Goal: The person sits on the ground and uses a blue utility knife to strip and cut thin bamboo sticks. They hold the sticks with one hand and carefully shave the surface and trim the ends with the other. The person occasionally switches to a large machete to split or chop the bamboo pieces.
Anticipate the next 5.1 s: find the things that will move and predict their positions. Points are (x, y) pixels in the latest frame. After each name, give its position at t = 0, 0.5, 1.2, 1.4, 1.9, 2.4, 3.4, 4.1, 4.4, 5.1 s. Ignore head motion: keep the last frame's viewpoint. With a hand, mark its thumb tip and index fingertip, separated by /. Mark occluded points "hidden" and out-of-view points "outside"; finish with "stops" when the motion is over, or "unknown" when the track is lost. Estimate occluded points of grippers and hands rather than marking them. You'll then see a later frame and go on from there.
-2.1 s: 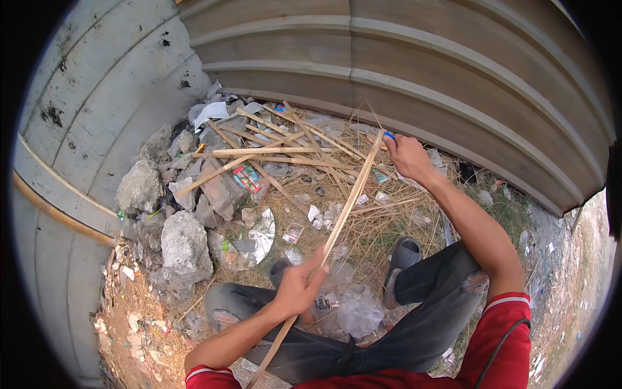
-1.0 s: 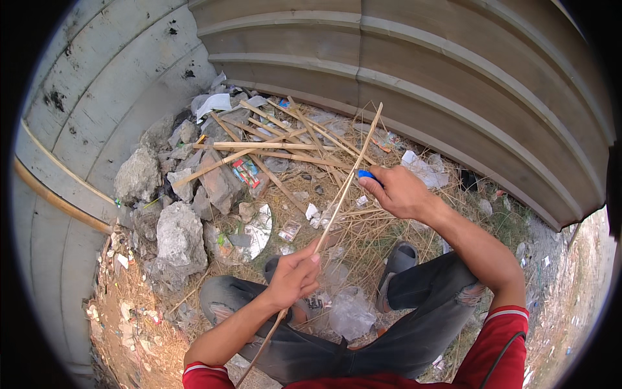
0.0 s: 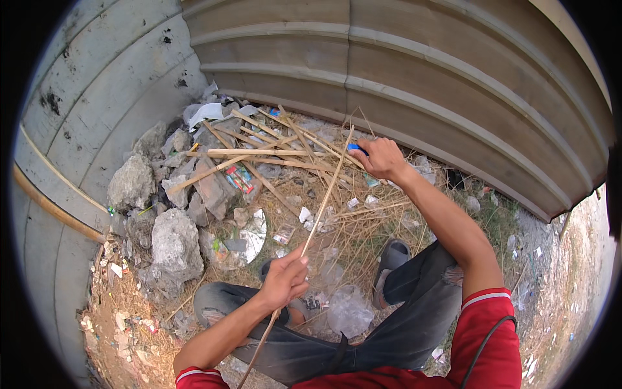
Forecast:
long thin bamboo strip: (307, 243) (295, 236) (324, 234) (340, 244) (313, 261) (301, 265) (328, 327) (392, 340) (388, 316) (293, 309)
blue utility knife: (358, 149) (384, 131) (404, 146) (402, 147) (357, 163) (339, 187) (386, 273) (469, 294) (438, 288) (375, 292)
left hand: (305, 260)/(314, 243) (287, 270)/(293, 248) (309, 279)/(311, 255) (322, 281)/(328, 257) (321, 230)/(328, 211) (314, 232)/(318, 218) (337, 326)/(345, 299) (333, 374)/(333, 360) (336, 365)/(334, 349) (279, 351)/(276, 351)
right hand: (352, 151)/(364, 153) (373, 131)/(384, 144) (383, 140)/(383, 142) (382, 132)/(378, 131) (343, 162)/(348, 157) (334, 197)/(345, 190) (356, 282)/(351, 272) (478, 275)/(469, 256) (436, 273)/(424, 258) (375, 281)/(366, 282)

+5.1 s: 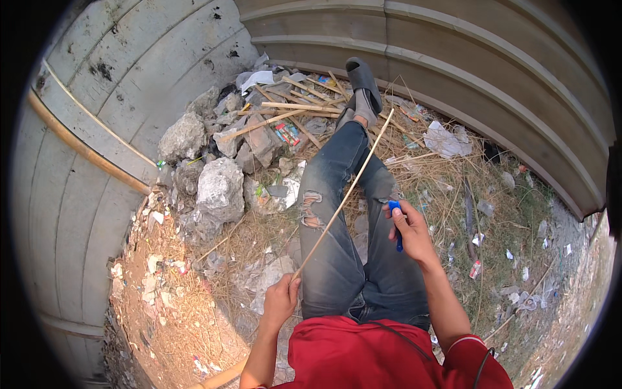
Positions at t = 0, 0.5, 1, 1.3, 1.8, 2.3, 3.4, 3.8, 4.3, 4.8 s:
long thin bamboo strip: (319, 240) (323, 253) (325, 251) (326, 247) (327, 246) (331, 242) stops
blue utility knife: (397, 222) (374, 210) (371, 214) (366, 218) (369, 226) (367, 215) (361, 217) (369, 227) (369, 235) (368, 240)
left hand: (298, 282)/(295, 283) (300, 280)/(298, 276) (306, 273)/(304, 273) (308, 269)/(305, 270) (311, 267)/(309, 268) (314, 262)/(313, 263) (315, 261)/(314, 262) (313, 262)/(311, 262) (314, 261)/(313, 261) (330, 271)/(324, 257)
right hand: (397, 208)/(389, 212) (365, 206)/(373, 214) (364, 210)/(367, 218) (360, 214)/(364, 224) (361, 213)/(363, 229) (363, 211)/(367, 223) (358, 215)/(364, 224) (359, 213)/(362, 227) (356, 214)/(361, 228) (353, 220)/(360, 235)

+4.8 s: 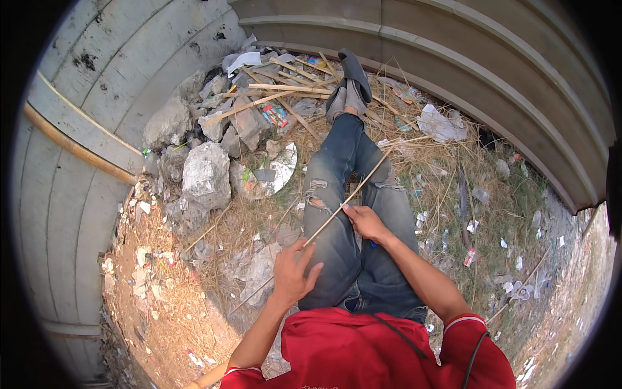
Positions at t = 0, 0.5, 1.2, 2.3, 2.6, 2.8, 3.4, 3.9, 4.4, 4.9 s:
long thin bamboo strip: (321, 230) (316, 232) (313, 238) (322, 228) (326, 227) (328, 225) (330, 224) (331, 226) (332, 222) (331, 222)
blue utility knife: (360, 227) (357, 225) (348, 209) (355, 208) (356, 208) (370, 228) (367, 224) (367, 230) stops
left hand: (320, 261)/(313, 246) (340, 283)/(339, 274) (289, 270)/(288, 262) (296, 259)/(299, 253) (301, 258)/(303, 251) (304, 255)/(307, 247) (309, 254)/(311, 247) (309, 255)/(310, 247) (310, 253)/(310, 245) (313, 252)/(311, 245)
right hand: (344, 205)/(351, 221) (344, 207)/(346, 224) (344, 205)/(349, 218) (350, 203)/(352, 220) (349, 205)/(353, 215) (355, 200)/(358, 217) (356, 200)/(362, 217) (355, 208)/(355, 228) (349, 206)/(357, 225) (347, 209)/(349, 222)

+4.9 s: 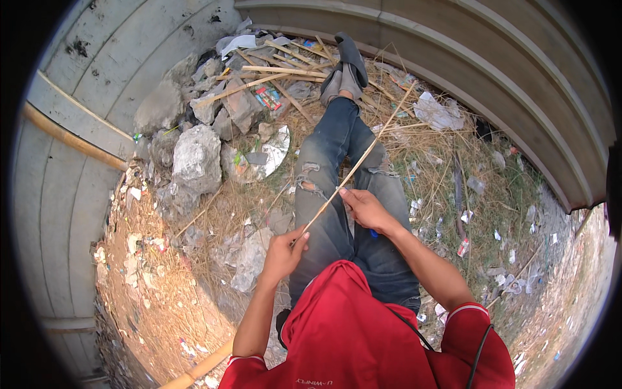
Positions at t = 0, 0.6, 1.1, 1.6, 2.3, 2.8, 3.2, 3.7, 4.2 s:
long thin bamboo strip: (326, 205) (327, 205) (328, 206) (331, 202) (332, 209) (322, 136) (292, 139) (316, 194) (325, 210)
blue utility knife: (360, 215) (351, 197) (359, 216) (367, 213) (374, 209) (344, 169) (364, 174) (368, 192) (366, 180)
left hand: (307, 236)/(305, 229) (313, 231)/(311, 224) (313, 232)/(310, 226) (312, 231)/(312, 224) (316, 232)/(319, 227) (331, 196)/(327, 174) (288, 185)/(267, 158) (295, 214)/(286, 201) (295, 227)/(287, 220)
right hand: (342, 192)/(344, 207) (341, 191)/(349, 205) (347, 189)/(354, 210) (344, 191)/(348, 207) (350, 191)/(357, 208) (321, 179)/(329, 166) (358, 182)/(349, 169) (363, 209)/(360, 202) (358, 189)/(358, 171)

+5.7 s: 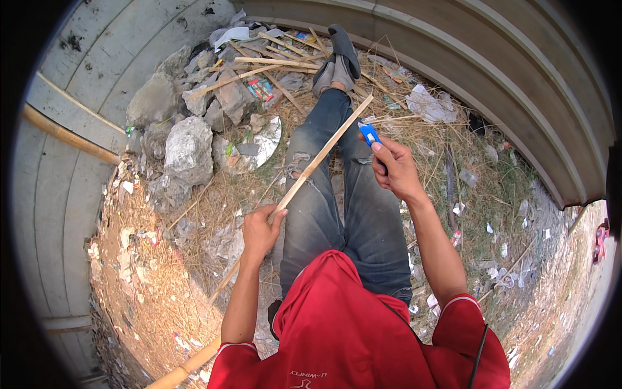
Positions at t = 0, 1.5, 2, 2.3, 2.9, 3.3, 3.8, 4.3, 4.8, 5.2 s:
long thin bamboo strip: (290, 194) (289, 194) (290, 194) (289, 194) (286, 194) (307, 198) (317, 200) (315, 195) (315, 194) (305, 186)
blue utility knife: (372, 142) (366, 144) (368, 145) (370, 147) (364, 154) (352, 169) (338, 178) (351, 165) (350, 167) (328, 203)
left hand: (285, 212)/(276, 208) (284, 211)/(276, 208) (285, 212)/(276, 209) (285, 211)/(276, 209) (283, 211)/(276, 210) (298, 209)/(297, 206) (281, 179)/(278, 176) (304, 203)/(294, 190) (311, 210)/(302, 195) (300, 200)/(299, 194)
right hand: (374, 144)/(361, 141) (374, 153)/(364, 134) (372, 149)/(364, 140) (374, 150)/(365, 138) (367, 164)/(359, 139) (335, 174)/(340, 167) (322, 192)/(323, 184) (331, 176)/(334, 171) (329, 179)/(332, 176) (328, 204)/(335, 203)

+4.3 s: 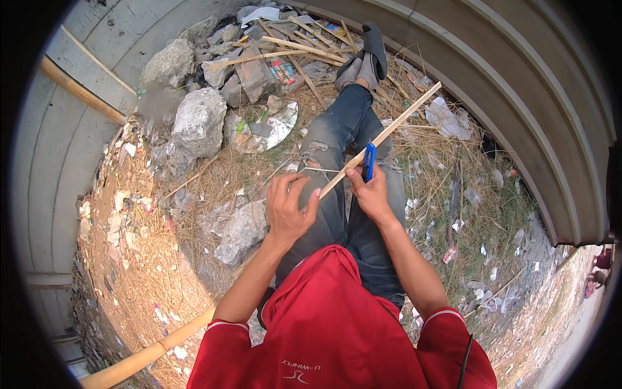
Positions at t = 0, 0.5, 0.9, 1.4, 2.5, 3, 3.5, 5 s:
long thin bamboo strip: (328, 187) (328, 185) (317, 175) (325, 174) (331, 182) (332, 187) (329, 187) (343, 192)
blue utility knife: (368, 163) (367, 165) (339, 196) (334, 199) (340, 213) (340, 220) (331, 214) (354, 222)
left hand: (316, 193)/(309, 178) (321, 201)/(314, 184) (311, 189)/(310, 182) (310, 188)/(320, 194) (324, 206)/(322, 204) (322, 205)/(317, 207) (324, 201)/(324, 209) (338, 210)/(338, 210)
right hand: (347, 170)/(351, 166) (345, 173)/(347, 170) (339, 198)/(345, 198) (334, 205)/(342, 202) (332, 209)/(333, 214) (327, 212)/(330, 222) (322, 209)/(327, 222) (340, 216)/(348, 228)

